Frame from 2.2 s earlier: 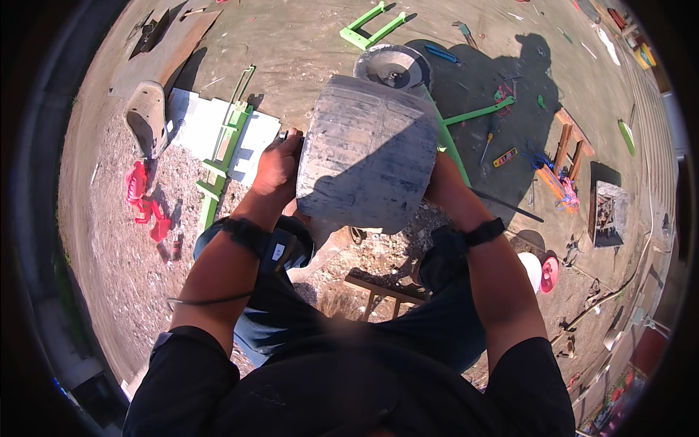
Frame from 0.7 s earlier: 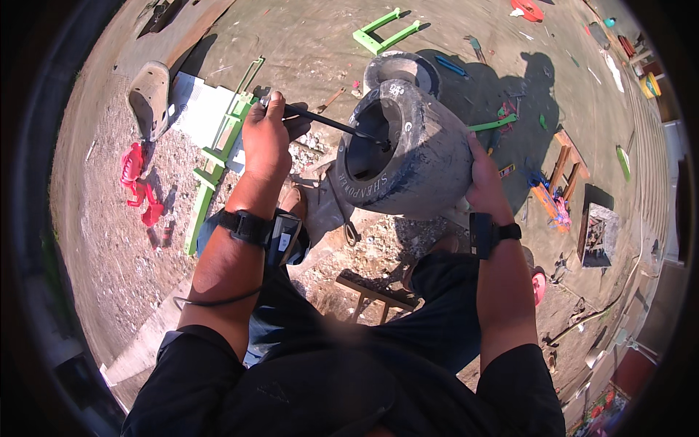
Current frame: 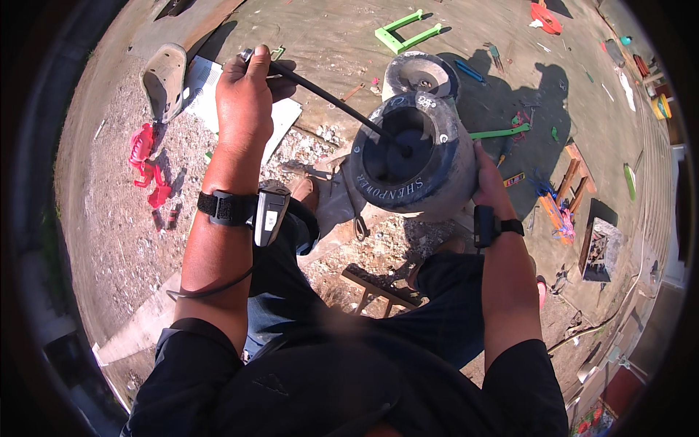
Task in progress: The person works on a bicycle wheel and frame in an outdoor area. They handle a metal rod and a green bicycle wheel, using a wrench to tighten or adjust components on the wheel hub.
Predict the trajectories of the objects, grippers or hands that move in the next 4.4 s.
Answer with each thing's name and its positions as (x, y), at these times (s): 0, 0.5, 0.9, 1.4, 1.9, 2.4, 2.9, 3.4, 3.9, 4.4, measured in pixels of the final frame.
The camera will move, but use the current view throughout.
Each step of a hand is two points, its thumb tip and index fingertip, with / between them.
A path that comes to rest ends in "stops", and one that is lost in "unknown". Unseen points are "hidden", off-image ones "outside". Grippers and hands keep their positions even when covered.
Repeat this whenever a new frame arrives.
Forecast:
wide black wheel with white lettering: (413, 155) (350, 94) (314, 92) stops
long metal axle rod: (322, 95) (300, 31) (239, 16) (315, 11) (367, 57) (546, 156) (508, 138) (479, 116) (516, 156) (505, 161)
right hand: (476, 140)/(455, 141) (426, 113)/(416, 112) (436, 111)/(434, 110) (457, 119)/(445, 116) (500, 130)/(492, 119) (616, 171)/(604, 157) (502, 147)/(510, 149) (474, 145)/(481, 145) (518, 148)/(517, 150) (540, 141)/(537, 142)

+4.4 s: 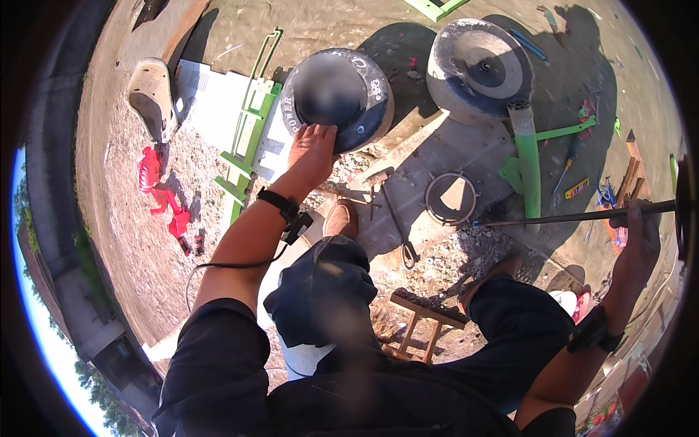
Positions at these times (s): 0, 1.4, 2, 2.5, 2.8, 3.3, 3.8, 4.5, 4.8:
wide black wheel with white lettering: (336, 101) (276, 83) (328, 127) (328, 127) (328, 127) (328, 127) (328, 127) (331, 141) (323, 142)
wide dusty plastic wheel: (479, 72) (479, 72) (485, 71) (485, 68) (480, 66) (457, 33) (376, 0) (363, 47) (363, 47)
long metal axle rod: (590, 216) (588, 213) (604, 219) (615, 222) (614, 219) (610, 218) (605, 217) (605, 214) (614, 213)
left hand: (336, 156)/(333, 125) (257, 107)/(258, 110) (469, 97)/(452, 74) (523, 129)/(515, 92) (462, 115)/(475, 83) (434, 42)/(416, 28) (370, 35)/(367, 40) (342, 168)/(346, 137) (318, 192)/(321, 161)

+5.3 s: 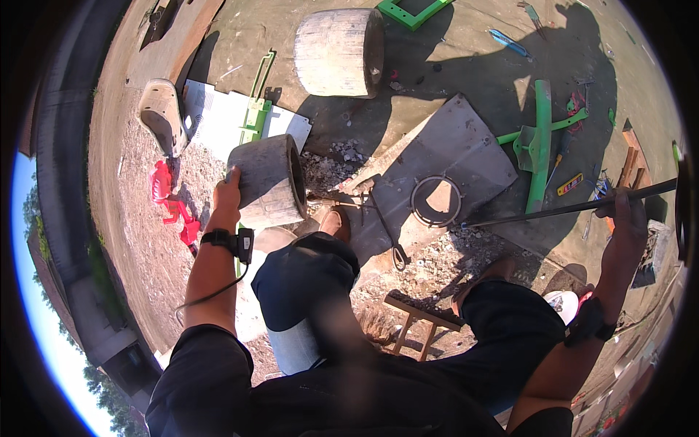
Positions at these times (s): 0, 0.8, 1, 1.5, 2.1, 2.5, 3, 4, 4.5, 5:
wide black wheel with white lettering: (268, 181) (259, 129) (262, 128) outside stops
long metal axle rod: (581, 206) (565, 206) (562, 208) (562, 212) (613, 240) (619, 285) (616, 280) (302, 156) (299, 155) (328, 175)
left hand: (237, 165)/(233, 180) (232, 162)/(226, 166) (263, 158)/(269, 166) (224, 104)/(232, 99) (367, 86)/(368, 69) (600, 250)/(596, 216) (594, 269)/(594, 250) (327, 161)/(325, 156) (308, 147)/(306, 134) (360, 180)/(351, 162)
right hand: (623, 194)/(614, 190) (632, 189)/(623, 184) (632, 196)/(628, 185) (633, 201)/(627, 193) (641, 241)/(638, 224) (649, 278)/(642, 265) (648, 312)/(646, 288) (659, 282)/(660, 255) (528, 275)/(555, 222) (528, 278)/(548, 231)

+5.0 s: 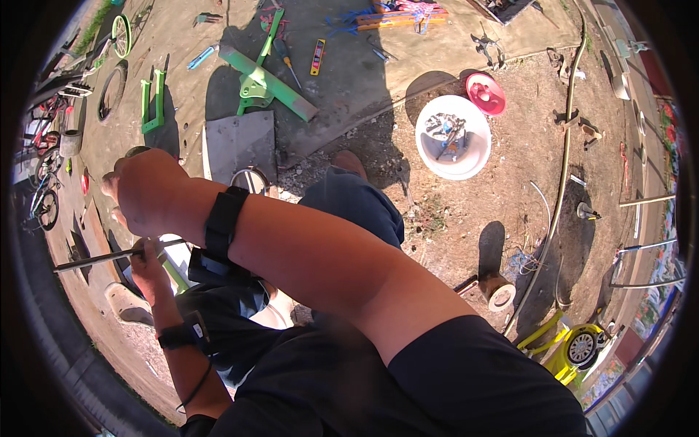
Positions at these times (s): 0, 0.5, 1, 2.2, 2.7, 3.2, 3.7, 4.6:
long metal axle rod: (137, 251) (143, 253) (149, 251) (161, 231) (163, 215) (159, 215) (159, 215) (131, 219)
left hand: (145, 241)/(146, 236) (157, 244)/(158, 236) (162, 242)/(166, 231) (159, 223)/(158, 221) (158, 208)/(156, 204) (158, 207)/(156, 204) (157, 208)/(155, 204) (141, 221)/(137, 211)
right hand: (124, 217)/(122, 192) (126, 219)/(124, 196) (127, 219)/(123, 197) (437, 133)/(437, 132) (431, 133)/(433, 129) (425, 135)/(429, 129) (424, 138)/(428, 133) (250, 29)/(254, 27)

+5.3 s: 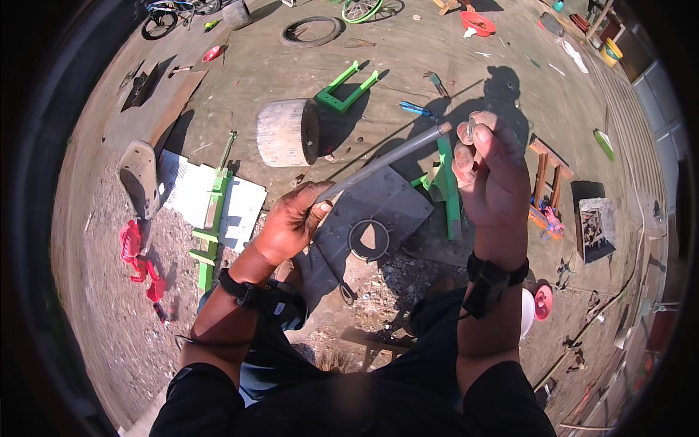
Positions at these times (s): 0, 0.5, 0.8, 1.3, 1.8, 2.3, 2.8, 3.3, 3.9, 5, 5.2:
small metal nut and washer: (470, 131) (448, 136) (445, 140) (450, 133) (462, 126) (447, 135) (443, 147) (443, 150) (441, 138) (444, 153) (445, 153)
right hand: (483, 131)/(470, 117) (464, 135)/(452, 120) (459, 139)/(444, 126) (466, 133)/(443, 115) (469, 129)/(456, 107) (452, 137)/(441, 118) (449, 145)/(444, 139) (444, 131)/(452, 154) (450, 144)/(443, 138) (446, 152)/(440, 142) (448, 152)/(442, 143)

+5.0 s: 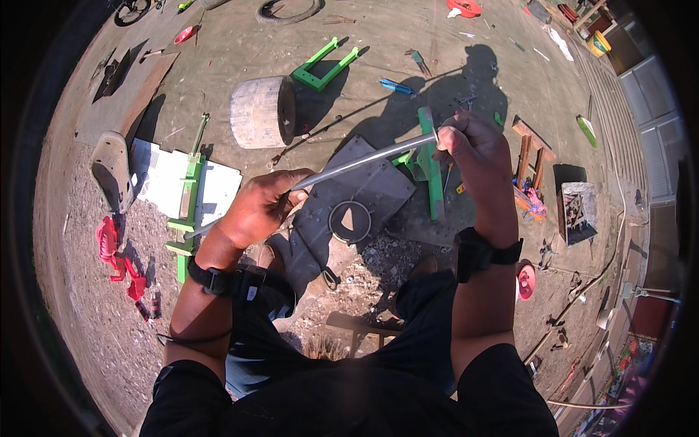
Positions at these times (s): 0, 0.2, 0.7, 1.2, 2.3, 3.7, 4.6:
long metal axle rod: (313, 179) (313, 179) (308, 180) (307, 182) (306, 181) (299, 187) (208, 141)
small metal nut and washer: (440, 135) (442, 136) (442, 132) (448, 134) (442, 132) (463, 126) (369, 133)
left hand: (307, 198)/(311, 175) (306, 197)/(312, 176) (307, 195)/(313, 174) (307, 195)/(315, 174) (305, 196)/(312, 171) (319, 191)/(322, 173) (165, 141)/(177, 138)
right hand: (442, 134)/(436, 123) (446, 135)/(439, 125) (447, 129)/(437, 119) (449, 134)/(442, 122) (445, 133)/(438, 124) (472, 121)/(461, 118) (373, 167)/(368, 170)

